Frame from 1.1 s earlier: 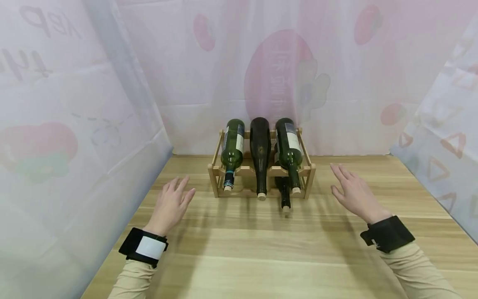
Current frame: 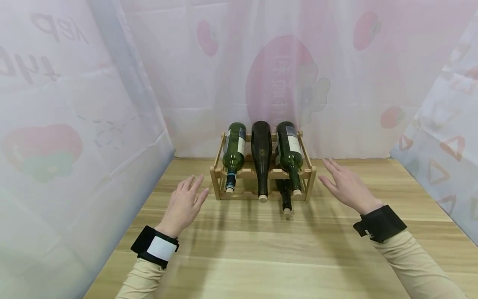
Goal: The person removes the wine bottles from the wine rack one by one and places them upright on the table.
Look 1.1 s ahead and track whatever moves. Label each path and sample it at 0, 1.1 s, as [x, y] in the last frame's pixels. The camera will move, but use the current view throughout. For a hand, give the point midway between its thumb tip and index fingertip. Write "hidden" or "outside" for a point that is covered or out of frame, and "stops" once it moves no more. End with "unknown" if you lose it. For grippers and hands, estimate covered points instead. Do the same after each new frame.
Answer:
left hand: [200, 183] [226, 178]
right hand: [315, 168] [301, 159]

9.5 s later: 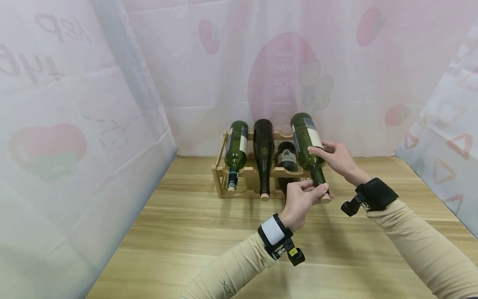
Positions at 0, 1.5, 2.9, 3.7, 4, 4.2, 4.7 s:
green wine bottle with white and gray label: [309, 149] [318, 152] [324, 156] [327, 158] [328, 159] [328, 159] [332, 160]
left hand: [321, 183] [332, 191] [339, 195] [343, 198] [344, 200] [345, 200] [349, 201]
right hand: [309, 144] [319, 148] [325, 151] [330, 153] [331, 154] [331, 155] [335, 156]

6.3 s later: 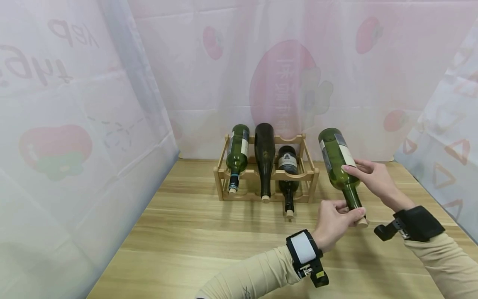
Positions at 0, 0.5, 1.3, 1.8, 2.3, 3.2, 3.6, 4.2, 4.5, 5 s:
green wine bottle with white and gray label: [340, 166] [342, 167] [346, 168] [351, 167] [354, 165] [359, 169] [360, 171] [362, 175] stops
left hand: [357, 208] [360, 209] [365, 210] [366, 210] [366, 205] [365, 208] [359, 197] [356, 189] [352, 183] [347, 180]
right hand: [343, 162] [344, 163] [348, 164] [353, 164] [357, 169] [356, 166] [356, 168] [356, 173] [355, 173] [353, 175]

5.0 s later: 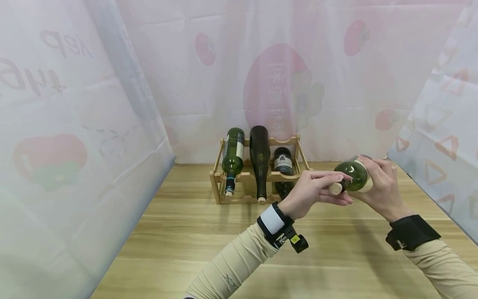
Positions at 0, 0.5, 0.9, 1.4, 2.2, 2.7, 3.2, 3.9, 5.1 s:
green wine bottle with white and gray label: [353, 175] [356, 177] [361, 178] [366, 182] [375, 184] [381, 184] [386, 184] stops
left hand: [340, 178] [346, 182] [351, 182] [357, 184] [362, 176] [361, 166] [368, 164] [378, 169] [378, 171]
right hand: [346, 173] [350, 175] [354, 177] [360, 180] [368, 184] [369, 185] [373, 185] stops

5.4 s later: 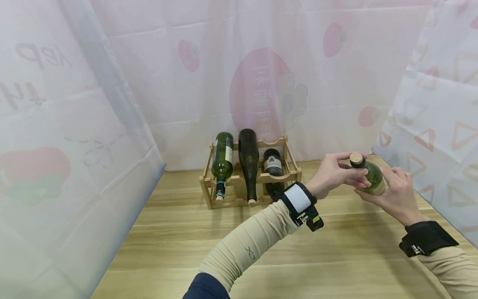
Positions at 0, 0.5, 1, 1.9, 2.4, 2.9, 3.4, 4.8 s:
left hand: [361, 165] [362, 164] [363, 163] [366, 161] [369, 158] [372, 153] [374, 149] [382, 138]

